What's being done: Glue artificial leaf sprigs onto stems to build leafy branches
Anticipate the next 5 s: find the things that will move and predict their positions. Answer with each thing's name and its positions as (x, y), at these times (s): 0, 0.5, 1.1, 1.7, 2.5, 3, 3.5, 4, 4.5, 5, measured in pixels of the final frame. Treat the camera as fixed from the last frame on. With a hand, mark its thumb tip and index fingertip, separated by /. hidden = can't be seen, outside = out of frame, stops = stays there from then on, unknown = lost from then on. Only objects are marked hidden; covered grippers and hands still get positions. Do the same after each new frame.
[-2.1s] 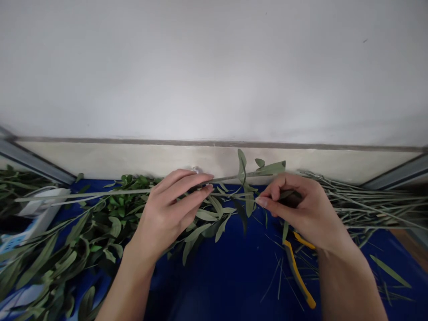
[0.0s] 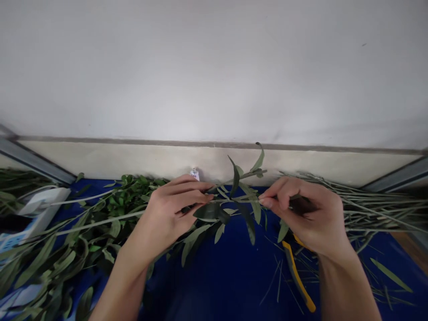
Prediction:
long branching stem with leaves: (215, 189) (216, 187) (220, 188) (219, 190) (218, 203) (212, 184) (201, 174) (246, 139) (226, 141) (204, 168)
left hand: (204, 198)/(214, 204) (212, 198)/(215, 204) (212, 199)/(217, 207) (213, 201)/(216, 208) (207, 202)/(211, 212) (207, 192)/(209, 204) (195, 182)/(197, 191) (274, 152)/(258, 157) (267, 145)/(258, 149) (222, 184)/(214, 173)
right hand: (266, 201)/(286, 215) (266, 198)/(283, 211) (262, 202)/(283, 206) (263, 203)/(284, 212) (265, 206)/(279, 224) (264, 215)/(265, 202) (295, 172)/(289, 170) (275, 196)/(277, 204) (279, 203)/(272, 206) (257, 196)/(251, 201)

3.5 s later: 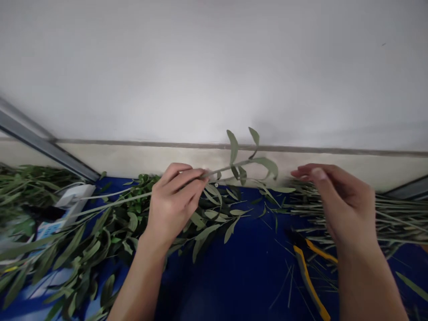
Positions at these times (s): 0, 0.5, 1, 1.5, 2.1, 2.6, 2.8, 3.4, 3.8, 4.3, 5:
long branching stem with leaves: (211, 174) (263, 140) (244, 142) (215, 170) (247, 201) (250, 260) (239, 262) stops
long-leaved artificial sprig: hidden hidden hidden hidden hidden hidden hidden (211, 216) (203, 212) (217, 167) (325, 188)
left hand: (207, 182)/(209, 190) (286, 154)/(270, 159) (278, 147)/(270, 151) (233, 184)/(225, 173) (245, 220)/(256, 214) (244, 270)/(258, 271) (238, 263)/(248, 253) (193, 217)/(204, 218) (187, 192)/(198, 183) (128, 185)/(111, 160) (209, 181)/(202, 177)
right hand: (307, 174)/(300, 172) (286, 197)/(288, 206) (290, 204)/(283, 208) (267, 197)/(261, 202) (312, 173)/(305, 172) (338, 195)/(330, 186) (292, 198)/(285, 191) (246, 216)/(238, 215) (246, 206)/(241, 208) (257, 204)/(252, 202) (255, 185)/(251, 189)

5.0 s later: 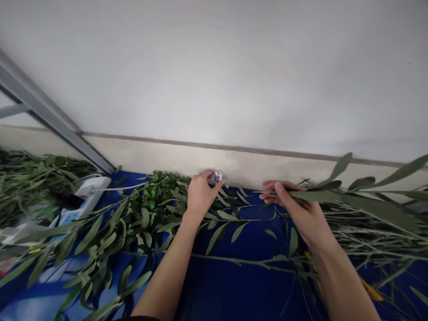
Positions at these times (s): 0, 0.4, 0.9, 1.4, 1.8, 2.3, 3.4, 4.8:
long-leaved artificial sprig: (348, 192) (354, 185) (357, 199) (372, 204) (373, 206) stops
white and blue glue tube: (218, 177) (219, 176) (241, 190) (240, 193) (240, 192) (243, 193) (241, 190) (240, 190)
left hand: (222, 181)/(216, 176) (221, 177)/(218, 178) (244, 199)/(245, 186) (242, 199)/(245, 186) (242, 199)/(247, 186) (240, 193)/(246, 187) (243, 195)/(245, 186) (242, 197)/(247, 184)
right hand: (275, 185)/(269, 190) (275, 186)/(279, 187) (284, 188)/(287, 184) (300, 195)/(303, 191) (292, 195)/(295, 192) (300, 197)/(302, 194) (299, 198)/(300, 195) (299, 196)/(304, 192)

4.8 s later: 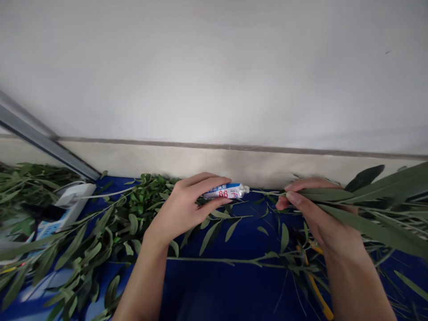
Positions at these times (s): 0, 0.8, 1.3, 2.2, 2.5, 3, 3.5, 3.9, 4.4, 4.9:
long-leaved artificial sprig: (358, 203) (359, 201) (357, 203) (356, 205) (360, 201) (346, 203) (359, 203) (376, 198) (377, 197) (370, 195)
white and blue glue tube: (226, 192) (227, 191) (231, 192) (231, 192) (226, 187) (233, 192) (225, 187) (209, 169) (209, 176) (210, 177)
left hand: (228, 198)/(233, 185) (227, 198)/(233, 184) (229, 199)/(237, 186) (228, 197)/(237, 185) (225, 195)/(233, 183) (229, 199)/(238, 185) (224, 193)/(230, 180) (212, 173)/(208, 165) (211, 178)/(209, 178) (215, 180)/(210, 181)
right hand: (286, 194)/(289, 190) (285, 192)/(287, 189) (280, 194)/(280, 192) (277, 196)/(276, 196) (287, 191)/(288, 186) (275, 193)/(275, 191) (288, 190)/(288, 187) (309, 169)/(313, 168) (308, 170)/(313, 170) (303, 170)/(309, 170)

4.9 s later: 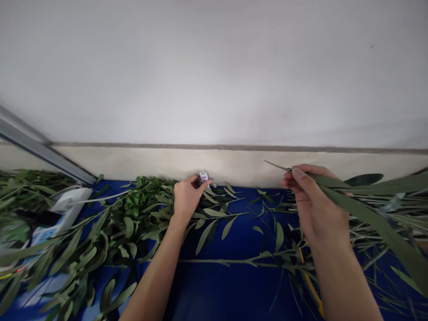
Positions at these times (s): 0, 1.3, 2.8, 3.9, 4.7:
long branching stem with leaves: (238, 261) (238, 209) (238, 188) (236, 192) (236, 184)
long-leaved artificial sprig: (358, 193) (366, 210) (337, 199) (325, 205) (328, 199)
left hand: (210, 181)/(205, 182) (226, 220)/(232, 226) (220, 198)/(230, 191) (225, 201)/(234, 193) (226, 194)/(229, 188)
right hand: (293, 169)/(299, 169) (289, 198)/(293, 195) (262, 196)/(263, 195) (253, 203)/(254, 199) (242, 189)/(245, 189)

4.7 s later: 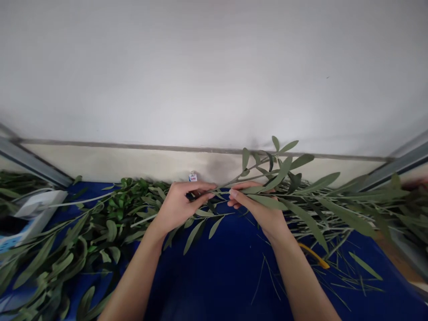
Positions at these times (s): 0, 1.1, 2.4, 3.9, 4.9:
long-leaved artificial sprig: (298, 196) (318, 184) (318, 187) (313, 174) (312, 183)
right hand: (229, 189)/(232, 189) (266, 180)/(269, 181) (262, 179)/(267, 180) (260, 177)/(266, 182) (258, 177)/(263, 182)

